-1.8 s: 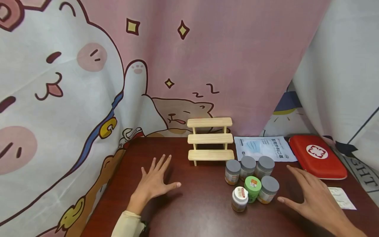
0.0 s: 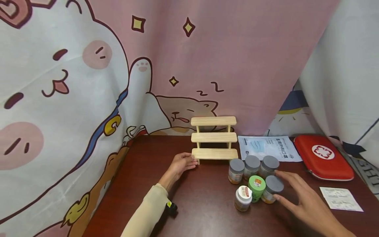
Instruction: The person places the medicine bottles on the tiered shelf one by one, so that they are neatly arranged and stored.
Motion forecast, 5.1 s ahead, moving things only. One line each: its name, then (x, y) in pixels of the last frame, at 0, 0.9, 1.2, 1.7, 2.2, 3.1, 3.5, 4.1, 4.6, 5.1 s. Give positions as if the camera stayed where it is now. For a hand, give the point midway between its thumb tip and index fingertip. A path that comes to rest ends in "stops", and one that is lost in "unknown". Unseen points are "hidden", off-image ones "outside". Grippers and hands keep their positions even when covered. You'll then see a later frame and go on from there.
gray-lidded medicine bottle: (272, 190) (273, 189) (274, 189) (283, 186) (275, 164) (239, 125) (226, 118) (212, 109) (205, 111) (201, 112)
right hand: (277, 185) (275, 184) (277, 184) (288, 179) (284, 156) (247, 117) (235, 109) (220, 103) (212, 104) (206, 104)

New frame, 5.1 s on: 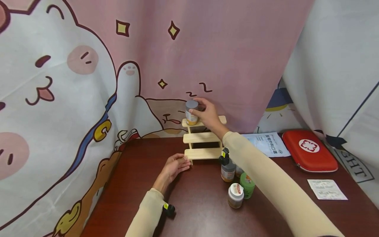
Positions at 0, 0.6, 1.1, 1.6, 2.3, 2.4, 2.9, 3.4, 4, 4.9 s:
green medicine bottle: (247, 186) (247, 186) (247, 186) (247, 186) (247, 186) (247, 186) (247, 186) (247, 186) (247, 185) (253, 179)
right hand: (196, 104) (193, 104) (194, 105) (203, 118) (235, 159) (237, 164) (247, 176) (251, 180) (250, 180) (257, 173)

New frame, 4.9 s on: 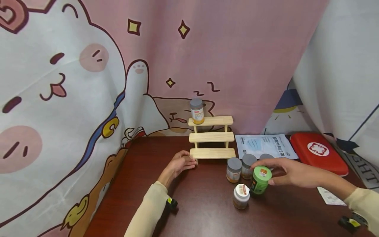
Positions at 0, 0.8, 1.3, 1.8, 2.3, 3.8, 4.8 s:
green medicine bottle: (260, 180) (257, 154) (243, 133) (234, 116) (226, 109) (212, 111) (211, 111)
right hand: (265, 174) (261, 144) (249, 125) (241, 109) (232, 103) (214, 103) (219, 108)

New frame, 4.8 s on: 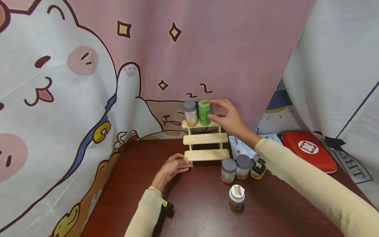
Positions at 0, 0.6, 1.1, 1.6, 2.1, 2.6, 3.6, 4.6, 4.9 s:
white medicine bottle: (236, 197) (236, 197) (236, 197) (236, 197) (236, 197) (235, 196) (226, 167) (222, 124) (222, 118)
right hand: (212, 109) (222, 138) (225, 167) (234, 190) (240, 190) (238, 192) (229, 161) (225, 116) (225, 110)

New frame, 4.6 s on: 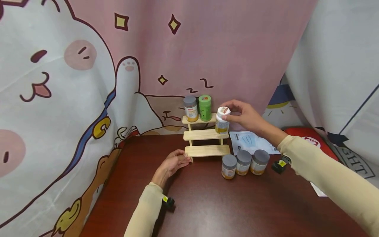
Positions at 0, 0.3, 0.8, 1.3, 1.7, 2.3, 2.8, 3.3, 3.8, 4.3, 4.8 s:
white medicine bottle: (223, 120) (222, 114) (221, 107) stops
right hand: (226, 112) (226, 106) (225, 101) (224, 99) (226, 99) (234, 105) (242, 117) (248, 133) (256, 143) (261, 153) (262, 156)

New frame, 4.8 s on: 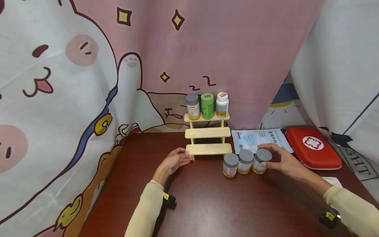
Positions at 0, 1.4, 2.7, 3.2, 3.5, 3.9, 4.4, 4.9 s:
gray-lidded medicine bottle: (261, 161) (260, 141) (220, 123) (206, 124) (201, 125) (197, 125) stops
right hand: (264, 155) (264, 133) (225, 116) (211, 117) (205, 119) (200, 118) stops

